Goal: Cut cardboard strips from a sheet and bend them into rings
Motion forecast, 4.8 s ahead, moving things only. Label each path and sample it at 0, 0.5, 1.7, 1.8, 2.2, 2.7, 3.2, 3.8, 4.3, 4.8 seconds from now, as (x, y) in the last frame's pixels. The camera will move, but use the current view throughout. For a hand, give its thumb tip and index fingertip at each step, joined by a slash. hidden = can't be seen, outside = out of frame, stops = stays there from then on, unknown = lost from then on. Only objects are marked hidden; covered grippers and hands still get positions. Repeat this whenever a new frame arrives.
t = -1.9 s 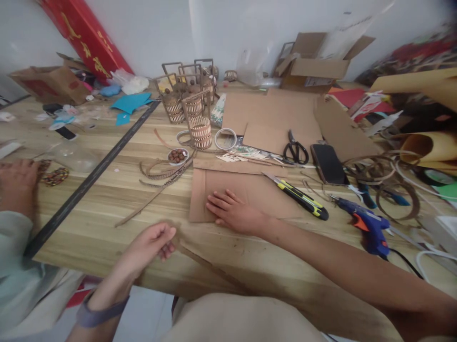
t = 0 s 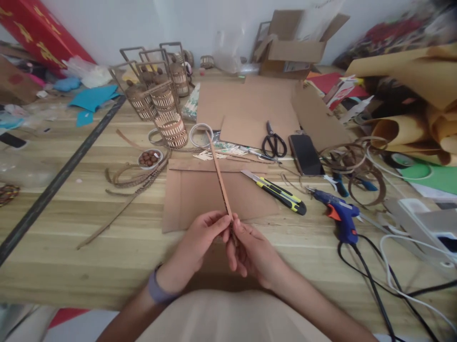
long narrow cardboard strip: (223, 188) (213, 185) (216, 140) (218, 140) (220, 152) (214, 168) (209, 167) (223, 184) (234, 183) (231, 184)
left hand: (237, 216)/(228, 235) (225, 206)/(227, 210) (232, 221)/(230, 210) (232, 221)/(230, 211) (233, 222)/(231, 212) (232, 216)/(231, 209) (232, 216)/(229, 209) (232, 228)/(232, 234) (231, 230)/(232, 236) (228, 224)/(229, 234)
right hand: (233, 215)/(223, 239) (232, 233)/(227, 229) (236, 228)/(233, 235) (235, 226)/(234, 235) (237, 228)/(236, 238) (236, 228)/(229, 231) (238, 228)/(232, 233) (240, 228)/(236, 235) (237, 230)/(234, 237) (233, 231)/(231, 226)

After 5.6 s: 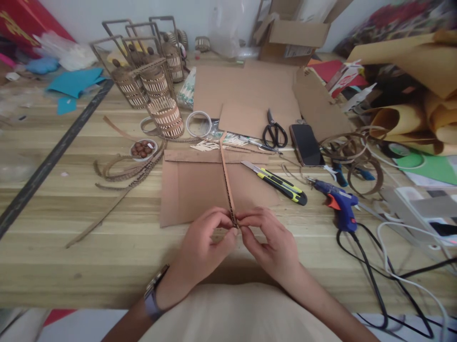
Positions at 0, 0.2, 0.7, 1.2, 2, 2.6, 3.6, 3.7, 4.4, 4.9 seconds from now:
long narrow cardboard strip: (228, 182) (230, 179) (243, 174) (245, 177) (242, 177) (243, 178) (244, 182) (250, 177) (248, 179) (243, 185)
left hand: (233, 227)/(234, 232) (234, 224)/(236, 223) (229, 221)/(238, 222) (229, 222)/(237, 224) (231, 220)/(243, 219) (237, 219)/(245, 221) (236, 219)/(244, 221) (235, 218)/(244, 222) (234, 218)/(243, 222) (230, 221)/(238, 227)

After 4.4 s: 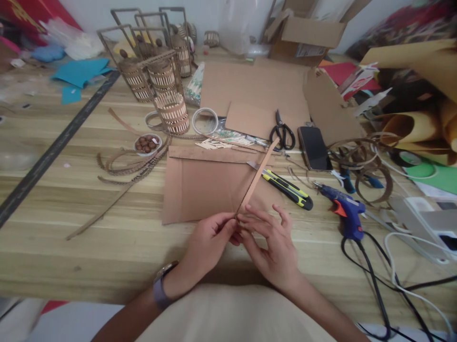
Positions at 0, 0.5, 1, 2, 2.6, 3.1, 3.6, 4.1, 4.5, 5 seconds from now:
long narrow cardboard strip: (255, 181) (249, 186) (251, 185) (253, 182) (249, 183) (248, 184) (248, 187) (246, 186) (245, 187) (245, 183)

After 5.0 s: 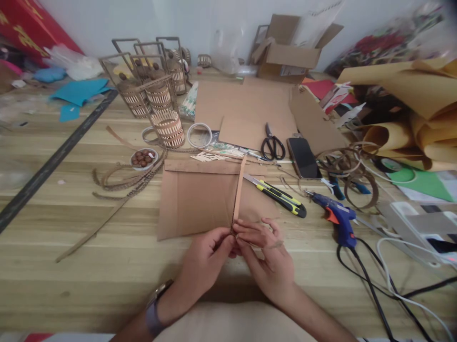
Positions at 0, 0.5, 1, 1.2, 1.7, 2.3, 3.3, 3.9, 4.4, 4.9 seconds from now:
long narrow cardboard strip: (239, 195) (229, 213) (230, 209) (230, 205) (229, 206) (237, 201) (235, 210) (238, 205) (234, 209) (233, 207)
left hand: (237, 236)/(242, 244) (236, 235)/(237, 237) (235, 237)/(236, 240) (231, 237)/(236, 242) (228, 240)/(233, 247) (232, 233)/(238, 244) (231, 237)/(234, 254) (230, 236)/(235, 252) (229, 237)/(232, 249) (229, 236)/(233, 253)

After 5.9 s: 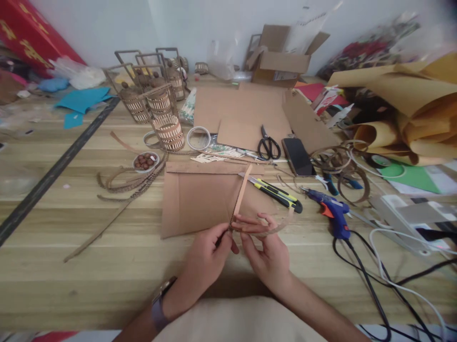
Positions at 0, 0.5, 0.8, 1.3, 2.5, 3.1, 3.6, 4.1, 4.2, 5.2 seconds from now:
long narrow cardboard strip: (239, 204) (238, 208) (240, 216) (255, 205) (252, 203) (254, 208) (254, 208) (254, 207) (242, 205) (227, 192)
yellow and black utility knife: (276, 194) (276, 194) (276, 194) (276, 194) (276, 194) (276, 194) (276, 194) (276, 194) (276, 194) (295, 241)
left hand: (231, 230)/(238, 243) (232, 231)/(230, 250) (234, 240)/(234, 257) (252, 232)/(256, 236) (248, 228)/(250, 240) (250, 232)/(251, 244) (247, 232)/(248, 248) (246, 227)/(245, 244) (239, 220)/(236, 237) (232, 205)/(228, 214)
right hand: (243, 231)/(236, 229) (237, 235)/(235, 238) (245, 240)/(240, 244) (258, 236)/(254, 236) (261, 234)/(259, 236) (262, 234)/(264, 238) (260, 233)/(261, 238) (257, 233)/(257, 228) (256, 229)/(256, 217) (286, 224)/(272, 216)

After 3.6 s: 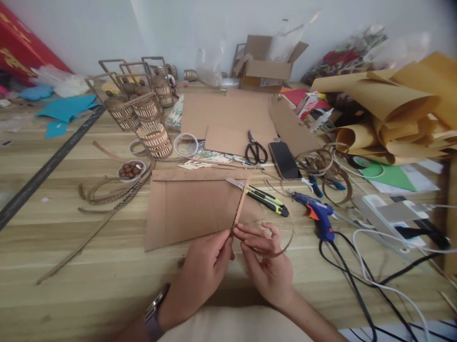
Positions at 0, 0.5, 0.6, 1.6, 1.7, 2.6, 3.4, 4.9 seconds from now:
long narrow cardboard strip: (238, 215) (239, 214) (227, 213) (211, 200) (211, 202) (225, 211) (229, 213) (231, 221)
yellow and black utility knife: (263, 198) (263, 198) (263, 198) (279, 247) (276, 256) (241, 238) (243, 238) (276, 221)
left hand: (230, 240)/(233, 257) (230, 236)/(230, 252) (223, 228)/(221, 245) (214, 214)/(213, 223) (215, 214)/(215, 221) (219, 223)/(221, 243) (224, 228)/(220, 253) (229, 240)/(234, 248)
right hand: (244, 241)/(244, 246) (241, 241)/(240, 236) (240, 236)/(240, 224) (268, 231)/(257, 222) (269, 240)/(257, 228) (240, 247)/(226, 220) (239, 245)/(222, 227) (235, 236)/(232, 236)

